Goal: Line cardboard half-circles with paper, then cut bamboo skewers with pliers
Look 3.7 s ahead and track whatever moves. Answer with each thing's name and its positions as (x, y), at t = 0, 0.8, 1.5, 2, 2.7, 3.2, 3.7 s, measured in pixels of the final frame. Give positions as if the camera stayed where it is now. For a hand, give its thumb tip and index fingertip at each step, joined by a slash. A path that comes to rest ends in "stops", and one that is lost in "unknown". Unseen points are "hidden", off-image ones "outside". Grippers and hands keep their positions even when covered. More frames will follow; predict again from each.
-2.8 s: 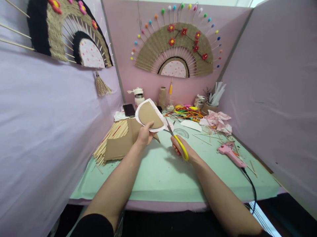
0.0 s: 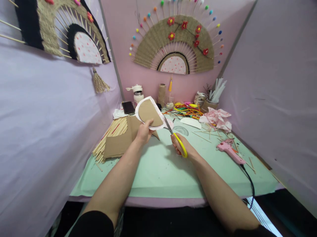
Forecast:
paper-lined cardboard half-circle: (150, 114) (152, 114) (149, 112) (142, 110) (150, 112) (151, 113) (153, 114)
left hand: (153, 119)/(152, 114) (154, 119)/(152, 113) (151, 118)/(149, 112) (146, 116)/(143, 110) (153, 118)/(149, 112) (153, 118)/(150, 113) (154, 118)/(152, 114)

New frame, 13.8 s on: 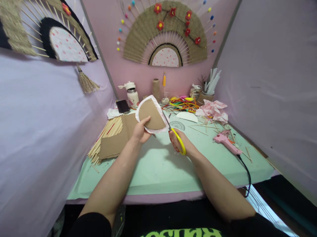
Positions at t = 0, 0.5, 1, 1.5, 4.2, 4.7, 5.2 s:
paper-lined cardboard half-circle: (152, 115) (151, 115) (153, 116) (155, 117) (157, 118) stops
left hand: (151, 117)/(152, 111) (150, 117)/(151, 111) (151, 117)/(154, 113) (152, 118)/(154, 113) (154, 119)/(157, 115) stops

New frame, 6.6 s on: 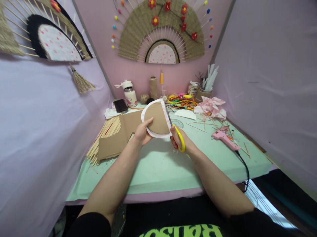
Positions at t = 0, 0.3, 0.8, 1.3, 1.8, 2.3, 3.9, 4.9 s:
left hand: (154, 118)/(158, 114) (153, 118)/(158, 114) (153, 118)/(158, 114) (154, 118)/(158, 114) (153, 118)/(158, 114) (155, 119)/(159, 116) (156, 120)/(161, 116) (157, 122)/(163, 119)

